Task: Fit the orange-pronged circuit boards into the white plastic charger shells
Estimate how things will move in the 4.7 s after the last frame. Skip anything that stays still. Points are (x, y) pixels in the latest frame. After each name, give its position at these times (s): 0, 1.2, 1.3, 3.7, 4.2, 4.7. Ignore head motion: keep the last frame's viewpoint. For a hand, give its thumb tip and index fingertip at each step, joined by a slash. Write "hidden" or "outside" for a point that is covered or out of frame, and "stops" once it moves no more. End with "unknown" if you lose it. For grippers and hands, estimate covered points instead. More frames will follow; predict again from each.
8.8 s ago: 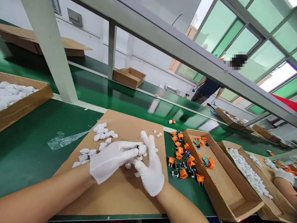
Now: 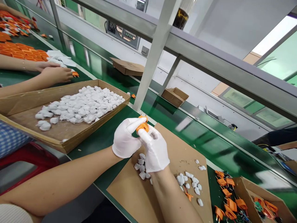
orange charger housing with wired plug: (142, 127) (147, 126) (146, 130) (155, 138) (147, 128) (143, 133)
left hand: (144, 133)/(145, 120) (145, 120)/(152, 125) (144, 125)/(152, 131) (157, 129)/(165, 129) unknown
right hand: (139, 130)/(140, 124) (166, 127)/(169, 118) (163, 128)/(166, 114) unknown

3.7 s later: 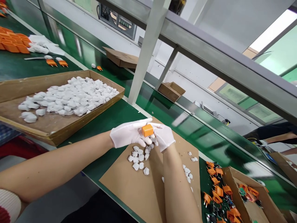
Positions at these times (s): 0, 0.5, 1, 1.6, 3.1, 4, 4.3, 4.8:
orange charger housing with wired plug: (148, 130) (140, 121) (136, 126) (103, 140) hidden (99, 131) (98, 135) (74, 121)

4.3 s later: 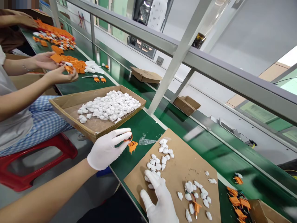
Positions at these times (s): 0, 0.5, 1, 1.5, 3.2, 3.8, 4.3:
orange charger housing with wired plug: (129, 139) (116, 126) (106, 116) (113, 133) (132, 103) (100, 93) (98, 95)
left hand: (128, 139)/(132, 135) (115, 127)/(115, 113) (107, 119)/(106, 103) (115, 135)/(117, 118) (117, 105)/(124, 104) unknown
right hand: (144, 187)/(145, 175) (142, 189)/(144, 175) (145, 176)/(144, 164) (117, 132)/(116, 128) (130, 107)/(131, 103) (97, 98)/(97, 96) (97, 100)/(97, 97)

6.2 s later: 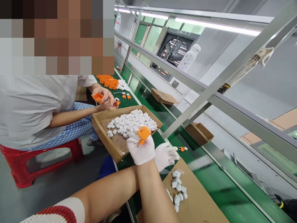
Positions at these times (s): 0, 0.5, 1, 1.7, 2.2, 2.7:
orange charger housing with wired plug: (144, 133) (154, 150) (153, 161) (156, 150) (162, 161) (163, 164)
right hand: (143, 133)/(140, 130) (160, 149)/(156, 141) (162, 157)/(155, 150) (165, 152)/(157, 147) (162, 156)/(156, 154) (169, 158)/(171, 151)

